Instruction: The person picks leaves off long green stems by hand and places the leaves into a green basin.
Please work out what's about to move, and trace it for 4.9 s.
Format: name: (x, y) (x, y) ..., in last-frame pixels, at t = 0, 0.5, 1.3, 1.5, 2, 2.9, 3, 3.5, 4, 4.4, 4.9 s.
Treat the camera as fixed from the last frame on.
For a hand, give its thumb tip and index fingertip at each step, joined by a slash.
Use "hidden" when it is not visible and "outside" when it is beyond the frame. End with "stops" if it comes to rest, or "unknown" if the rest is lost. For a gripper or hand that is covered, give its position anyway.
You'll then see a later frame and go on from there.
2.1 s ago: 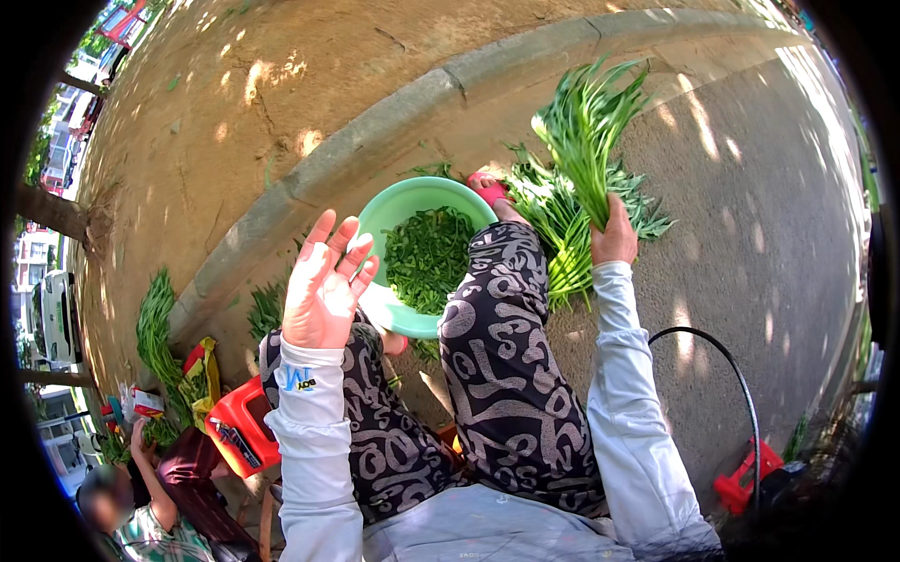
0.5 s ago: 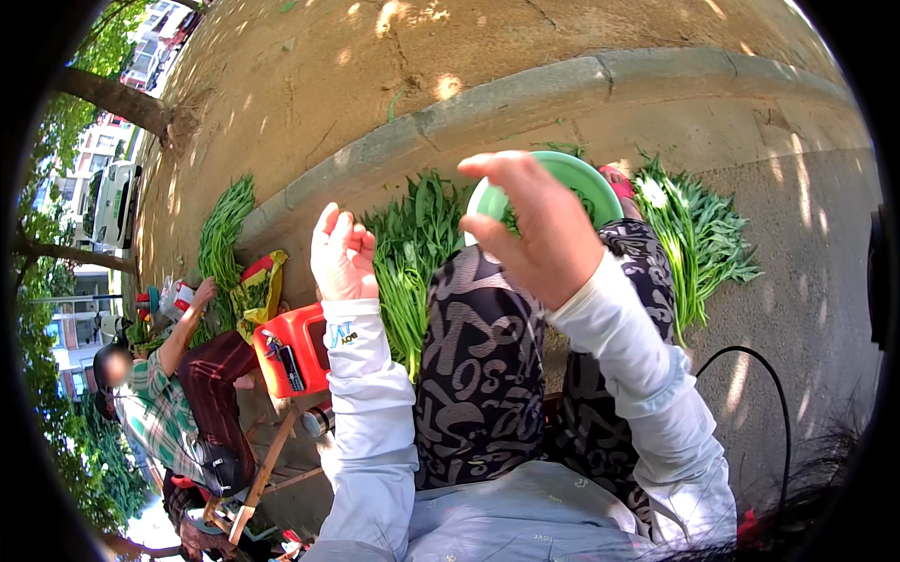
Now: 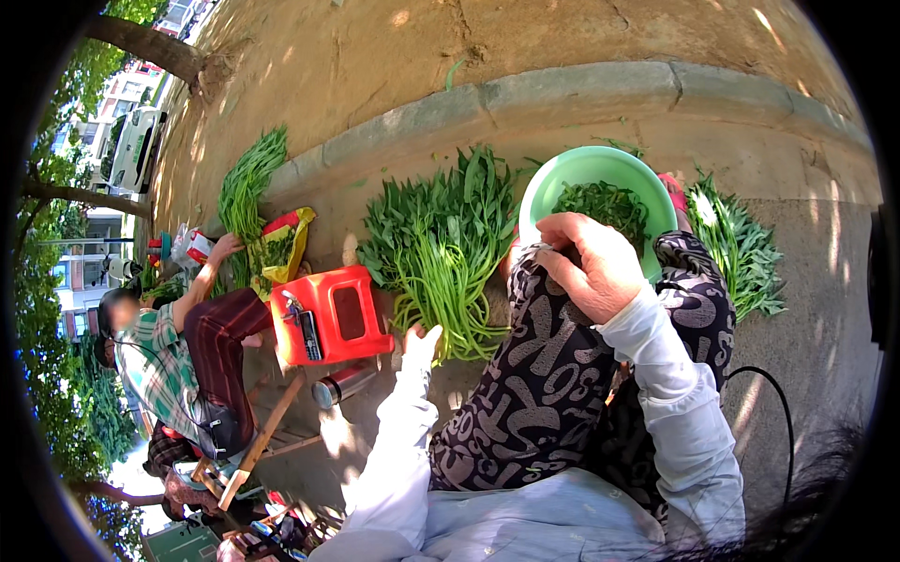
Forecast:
large bunch of long green stems: (433, 274) (440, 265) (438, 265) (436, 266) (429, 271) (404, 276) (402, 273) (279, 160) (610, 125) (534, 121) (520, 122)
left hand: (437, 327)/(417, 323) (469, 306)/(415, 306) (449, 310)/(431, 310) (444, 311)/(437, 304) (446, 313)/(420, 301) (400, 311)/(398, 302) (395, 309)/(394, 301) (296, 179)/(294, 151) (580, 173)/(566, 144) (510, 138)/(514, 137) (489, 139)/(501, 140)
right hand: (547, 256)/(549, 231) (552, 257)/(555, 231) (552, 259)/(554, 233) (553, 259)/(555, 233) (545, 258)/(548, 232) (554, 259)/(557, 236) (555, 259)/(558, 236) (592, 213)/(589, 195) (731, 165)/(724, 155) (685, 180)/(681, 167) (657, 202)/(655, 187)

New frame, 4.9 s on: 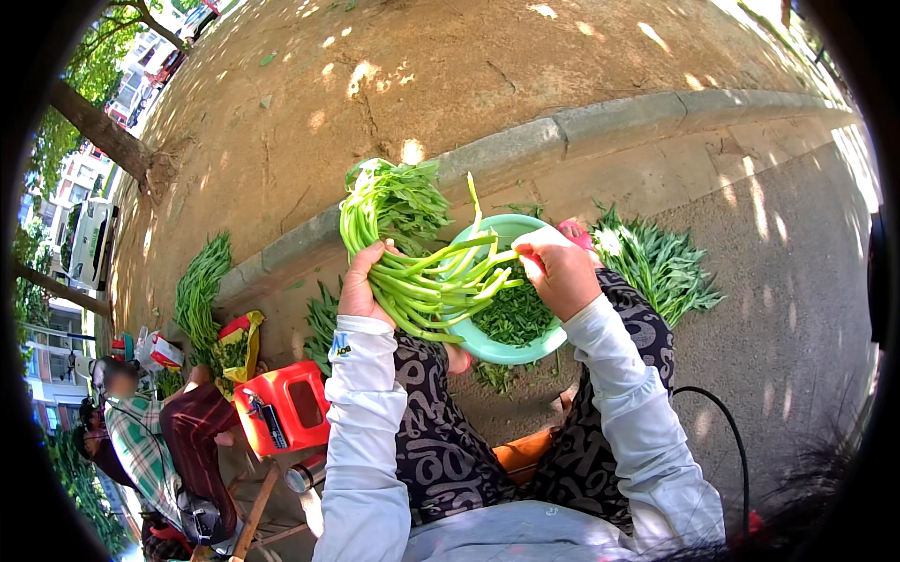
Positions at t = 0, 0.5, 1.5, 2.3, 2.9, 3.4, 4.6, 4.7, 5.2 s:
left hand: (375, 244)/(388, 241) (383, 244)/(393, 237) (398, 267)/(394, 246) (377, 254)/(379, 245) (382, 250)/(384, 244) (376, 254)/(375, 240) (386, 247)/(391, 242) (382, 246)/(387, 241) (376, 247)/(380, 242)
right hand: (525, 259)/(520, 247) (527, 258)/(530, 254) (524, 255)/(509, 242) (531, 256)/(534, 256) (539, 240)/(536, 245) (524, 262)/(520, 255) (529, 241)/(524, 245) (526, 244)/(523, 246) (518, 258)/(525, 259)

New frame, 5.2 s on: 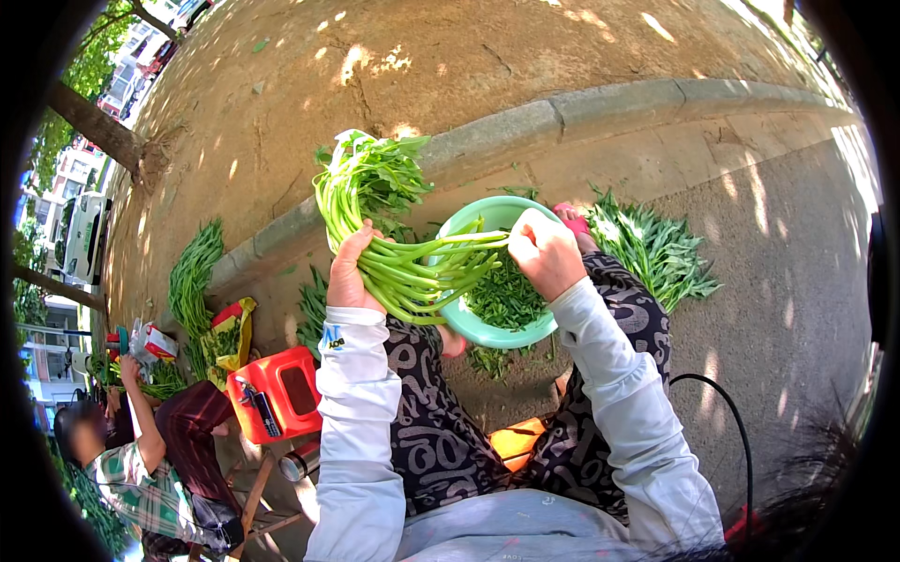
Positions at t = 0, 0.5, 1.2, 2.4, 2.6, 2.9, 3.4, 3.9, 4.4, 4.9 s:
large bunch of long green stems: (352, 225) (353, 224) (347, 223) (427, 225) (394, 219) (367, 225) (433, 224) (468, 222) (458, 224) (421, 225)
small bunch of green stems: hidden hidden hidden hidden (529, 187) (574, 199) (495, 220) (510, 223) (513, 219) (581, 206)
left hand: (364, 228)/(368, 223) (365, 228)/(372, 220) (356, 230)/(363, 222) (441, 254)/(439, 231) (418, 245)/(415, 240) (395, 242)/(392, 238) (464, 256)/(452, 228) (486, 258)/(484, 229) (483, 258)/(483, 225) (447, 250)/(446, 234)
right hand: (511, 238)/(518, 240) (518, 227)/(513, 230) (551, 204)/(549, 210) (469, 277)/(468, 262) (521, 223)/(517, 218) (580, 190)/(579, 183) (484, 243)/(488, 245) (494, 236)/(487, 234) (505, 231)/(489, 229) (572, 187)/(566, 195)

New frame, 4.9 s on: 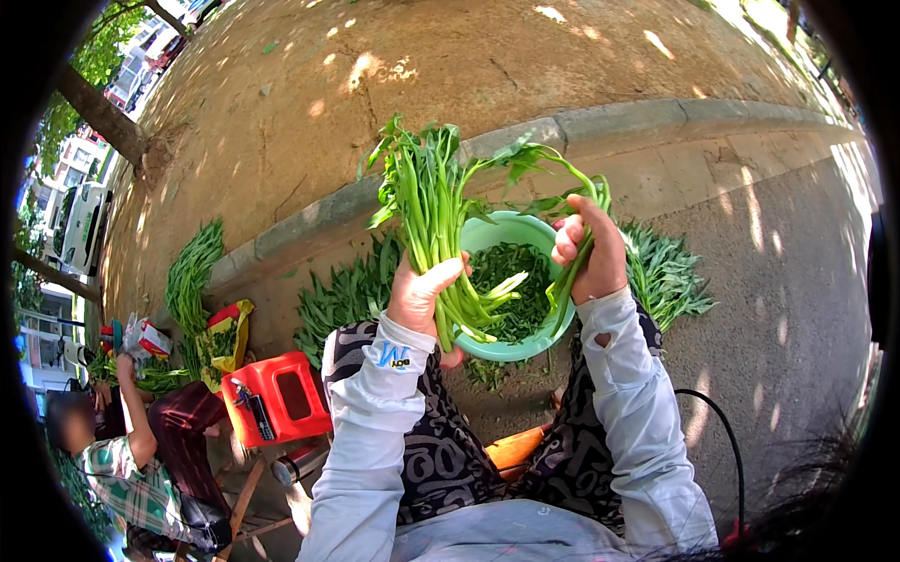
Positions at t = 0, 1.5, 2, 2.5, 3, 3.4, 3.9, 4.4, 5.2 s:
large bunch of long green stems: (432, 236) (431, 235) (460, 236) (459, 240) (443, 238) (424, 239) (442, 232) (459, 231) (426, 238)
small bunch of green stems: (588, 225) (566, 230) (541, 228) (548, 232) (548, 227) (560, 224) (552, 229) (545, 230) (554, 229)
left hand: (456, 262)/(456, 246) (458, 260)/(454, 246) (485, 274)/(468, 241) (485, 273)/(468, 242) (465, 260)/(459, 244) (446, 252)/(446, 246) (470, 262)/(458, 238) (483, 268)/(469, 239) (449, 256)/(445, 239)
right hand: (580, 205)/(574, 213) (538, 228)/(538, 224) (512, 241)/(508, 240) (523, 232)/(513, 231) (522, 239)/(511, 233) (534, 226)/(527, 224) (528, 237)/(521, 236) (522, 236)/(512, 236) (528, 234)/(520, 232)

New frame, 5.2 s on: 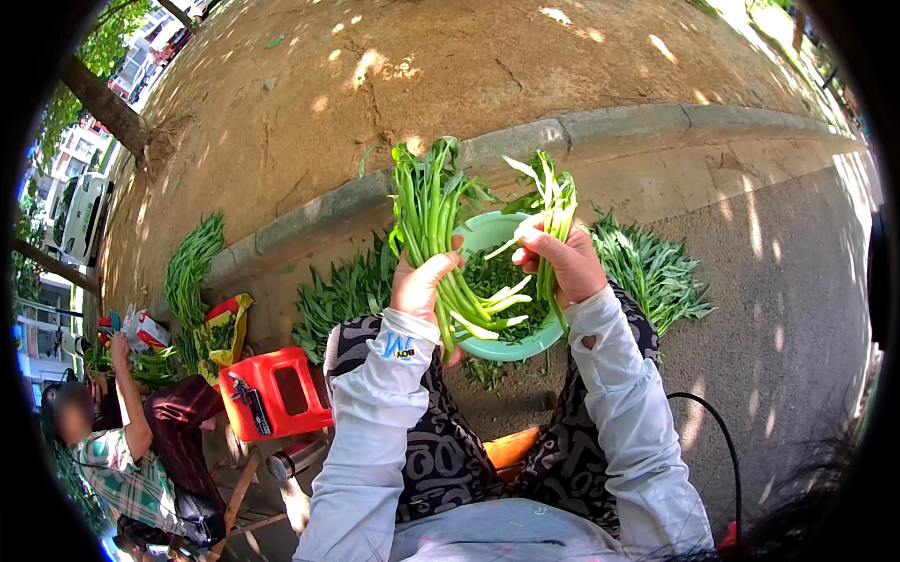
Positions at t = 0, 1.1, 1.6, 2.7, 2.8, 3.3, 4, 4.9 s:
large bunch of long green stems: (427, 236) (470, 234) (451, 234) (449, 234) (449, 234) (440, 236) (454, 232) (452, 230)
small bunch of green stems: (555, 229) (538, 228) (546, 229) (538, 229) stops
left hand: (450, 254)/(446, 237) (493, 271)/(483, 242) (477, 261)/(469, 244) (477, 262)/(469, 242) (475, 261)/(468, 243) (461, 257)/(462, 248) (482, 264)/(471, 237) (477, 256)/(477, 242)
right hand: (529, 233)/(522, 232) (512, 249)/(509, 246) (521, 238)/(516, 238) (510, 251)/(504, 246) (510, 252)/(503, 246) (504, 254)/(496, 249) (509, 252)/(504, 249) (510, 253)/(510, 248)

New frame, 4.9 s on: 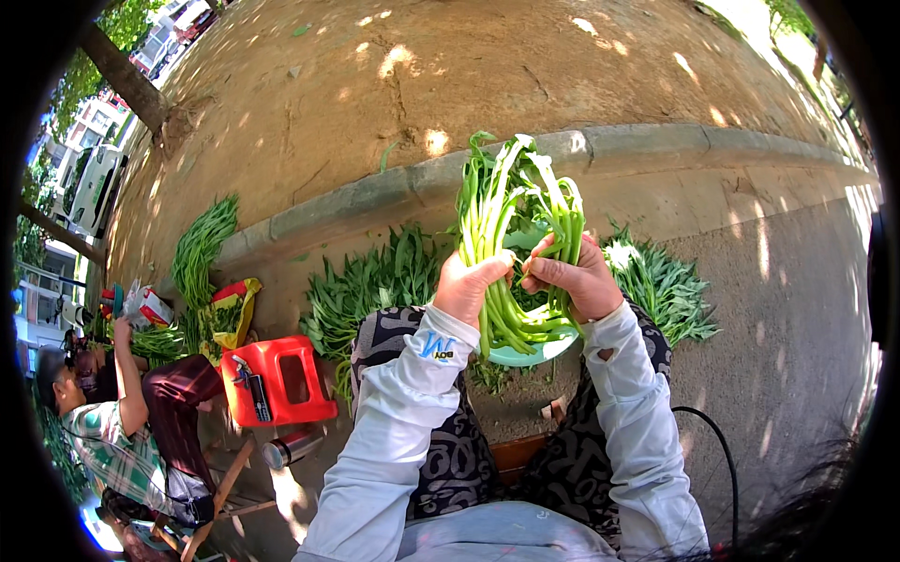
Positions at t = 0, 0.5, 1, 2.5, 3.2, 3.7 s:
large bunch of long green stems: (482, 232) (466, 231) (479, 236) (426, 227) stops
small bunch of green stems: (565, 236) (558, 237) (540, 249) (548, 227) (532, 266) (537, 241)
left hand: (505, 259)/(504, 246) (495, 261)/(487, 244) (500, 262)/(494, 247) (451, 237)/(445, 229) (458, 246)/(449, 238) (450, 248)/(442, 235)
right hand: (539, 259)/(538, 254) (536, 264)/(535, 255) (527, 261)/(522, 264) (555, 248)/(556, 243) (552, 298)/(551, 296) (532, 258)/(531, 259)

